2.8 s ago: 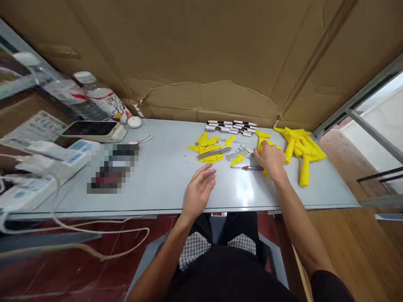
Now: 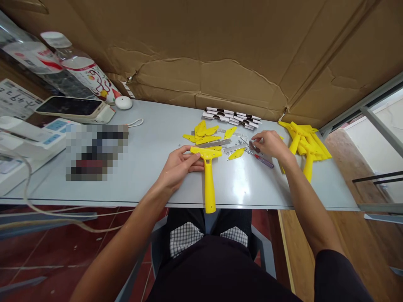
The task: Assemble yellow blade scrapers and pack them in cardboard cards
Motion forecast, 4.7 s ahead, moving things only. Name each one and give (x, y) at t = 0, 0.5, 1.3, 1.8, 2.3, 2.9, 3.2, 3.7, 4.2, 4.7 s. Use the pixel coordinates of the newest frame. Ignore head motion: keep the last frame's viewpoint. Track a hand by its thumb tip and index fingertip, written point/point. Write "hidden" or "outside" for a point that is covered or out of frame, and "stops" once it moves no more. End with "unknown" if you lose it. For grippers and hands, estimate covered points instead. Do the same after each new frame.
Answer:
yellow scraper handle: (209, 177) (232, 162) (226, 172) (228, 176) (229, 178) (228, 175) (227, 174) (228, 173) (227, 172) (223, 175)
metal scraper blade: (251, 145) (246, 144) (237, 140) (233, 145) (232, 146) (230, 143) (230, 144) (226, 142) (226, 143) (225, 145)
left hand: (204, 154)/(201, 151) (227, 138)/(222, 132) (224, 149)/(226, 148) (226, 153)/(228, 152) (227, 154)/(229, 153) (226, 151)/(228, 150) (223, 151)/(226, 149) (224, 149)/(225, 147) (223, 149)/(225, 147) (220, 144)/(223, 146)
right hand: (256, 143)/(252, 141) (251, 144)/(249, 141) (235, 140)/(236, 140) (232, 145)/(231, 146) (229, 146)/(227, 145) (230, 141)/(238, 136) (238, 135)/(241, 137) (237, 144)/(242, 144) (235, 145)/(241, 145) (231, 147)/(239, 147)

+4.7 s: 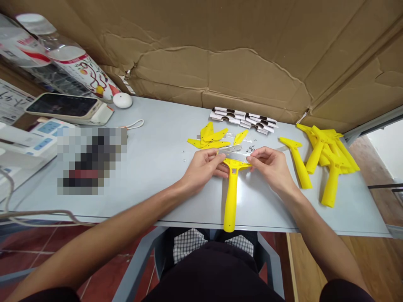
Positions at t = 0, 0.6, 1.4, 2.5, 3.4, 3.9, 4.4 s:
left hand: (229, 154)/(232, 154) (228, 154)/(230, 157) (227, 155)/(233, 156) (227, 155)/(228, 160) (226, 157)/(225, 160) (215, 136)/(217, 139) (214, 134)/(220, 132)

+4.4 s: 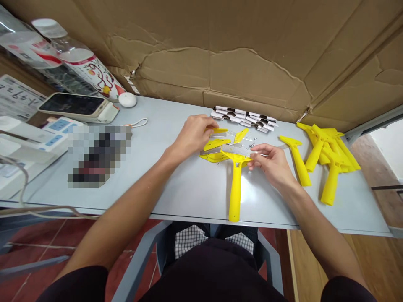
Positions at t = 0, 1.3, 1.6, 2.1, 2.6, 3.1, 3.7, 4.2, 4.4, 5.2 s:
yellow scraper handle: (236, 185) (239, 186) (242, 185) (243, 183) (245, 182) stops
metal scraper blade: (237, 150) (244, 150) (244, 150) (245, 149) stops
yellow blade clamp plate: (218, 131) (242, 156) (242, 157) (243, 154) stops
left hand: (214, 132)/(220, 130) (241, 156)/(239, 152) (240, 155)/(239, 152) (240, 150)/(239, 150) (241, 150)/(236, 151) (243, 152)/(236, 150) (235, 146)/(231, 153) (231, 145)/(232, 151) stops
right hand: (248, 154)/(251, 151) (249, 154)/(254, 150) (252, 149)/(251, 148) (253, 147)/(252, 147) (254, 147)/(253, 146) (251, 151)/(255, 146) (255, 150)/(260, 144) stops

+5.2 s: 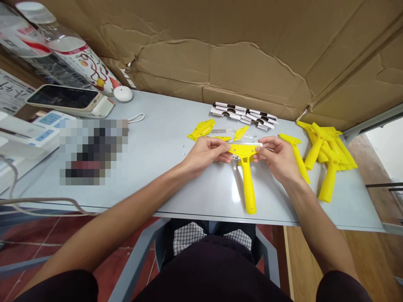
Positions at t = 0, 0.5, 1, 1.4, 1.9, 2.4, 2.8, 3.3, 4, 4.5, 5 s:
yellow scraper handle: (247, 179) (242, 177) (242, 177) (243, 181) (244, 181) (248, 186) (248, 188) (247, 188) (246, 188) (246, 182) (246, 183)
metal scraper blade: (245, 143) (241, 142) (242, 143) (244, 145) (244, 147) (237, 149) hidden hidden hidden (240, 146) (237, 146)
left hand: (232, 145)/(233, 150) (227, 144)/(228, 147) (227, 145)/(229, 148) (230, 147)/(231, 150) (232, 147)/(231, 151) (237, 152)/(236, 157) (238, 153)/(237, 156) (237, 153)/(238, 157) (238, 152)/(238, 156) (235, 148)/(234, 151) (236, 149)/(234, 152)
right hand: (254, 149)/(259, 143) (277, 142)/(275, 141) (279, 161)/(276, 163) (278, 160)/(277, 163) (278, 156)/(277, 158) (245, 156)/(243, 158) (243, 155)/(242, 158) (243, 155)/(241, 158) (244, 153)/(242, 151) (253, 153)/(245, 148) (249, 157)/(236, 155)

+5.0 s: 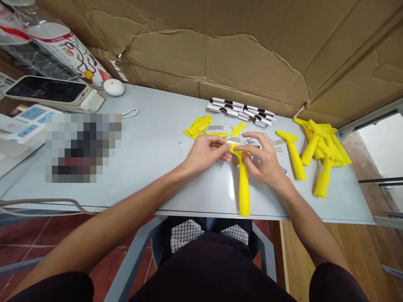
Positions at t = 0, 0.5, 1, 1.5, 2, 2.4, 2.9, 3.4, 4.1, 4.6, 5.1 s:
yellow scraper handle: (244, 180) (243, 180) (244, 181) (243, 175) (243, 175) (238, 173) (238, 170) (238, 153) (226, 175) (217, 194) (215, 197)
metal scraper blade: (234, 143) (234, 143) (234, 143) (243, 140) (242, 140) (244, 139) (244, 137) (243, 137) (235, 146) (229, 152) (227, 155)
yellow blade clamp plate: (237, 149) (236, 150) (236, 150) (242, 148) (241, 147) (241, 145) (241, 143) (241, 144) (237, 151) (230, 161) (229, 163)
left hand: (233, 145)/(231, 148) (233, 145)/(232, 149) (233, 145)/(231, 149) (231, 143)/(230, 145) (233, 142)/(231, 145) (231, 137)/(231, 139) (227, 135)/(226, 132) (235, 161)/(235, 133) (242, 172)/(237, 155) (230, 178)/(224, 181) (230, 180)/(224, 184)
right hand: (246, 153)/(234, 151) (246, 154)/(234, 152) (246, 154)/(233, 151) (255, 139)/(257, 134) (249, 146)/(251, 143) (249, 146)/(251, 141) (249, 145)/(252, 140) (248, 146)/(253, 143) (287, 122)/(273, 134) (273, 151)/(270, 152) (266, 150)/(261, 153)

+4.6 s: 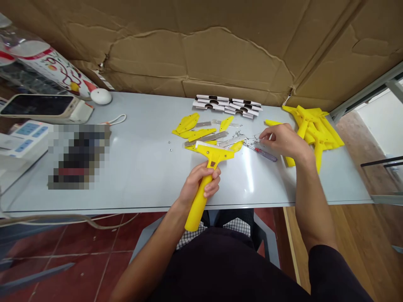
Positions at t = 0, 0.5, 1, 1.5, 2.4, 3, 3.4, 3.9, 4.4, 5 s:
yellow scraper handle: (205, 186) (203, 189) (202, 189) (219, 166) (206, 159) (206, 158) (207, 160) stops
small red and purple screwdriver: (263, 153) (263, 153) (263, 153) (263, 153) (263, 153) (261, 140) (257, 137) (256, 136) (253, 132) (246, 125)
metal scraper blade: (213, 145) (211, 148) (206, 147) (209, 138) (216, 122) (215, 121) (216, 121) (219, 123) (221, 125) (217, 124)
yellow blade clamp plate: (215, 154) (215, 156) (209, 156) (229, 131) (218, 130) (219, 129) (220, 129) stops
small silver screw: hidden hidden (223, 157) (241, 135) (227, 132) (228, 131) (229, 133) stops
left hand: (217, 169)/(211, 173) (216, 172)/(212, 176) (215, 170)/(211, 176) (238, 153)/(232, 153) (222, 146)/(216, 150) (223, 145)/(216, 148) (224, 146)/(217, 149) (227, 148)/(219, 151) stops
right hand: (263, 141)/(259, 142) (256, 141)/(251, 143) (223, 160)/(222, 159) (242, 139)/(244, 134) (254, 145)/(255, 139) (262, 145)/(255, 141) (259, 142)/(252, 139) (259, 141)/(253, 137) unknown

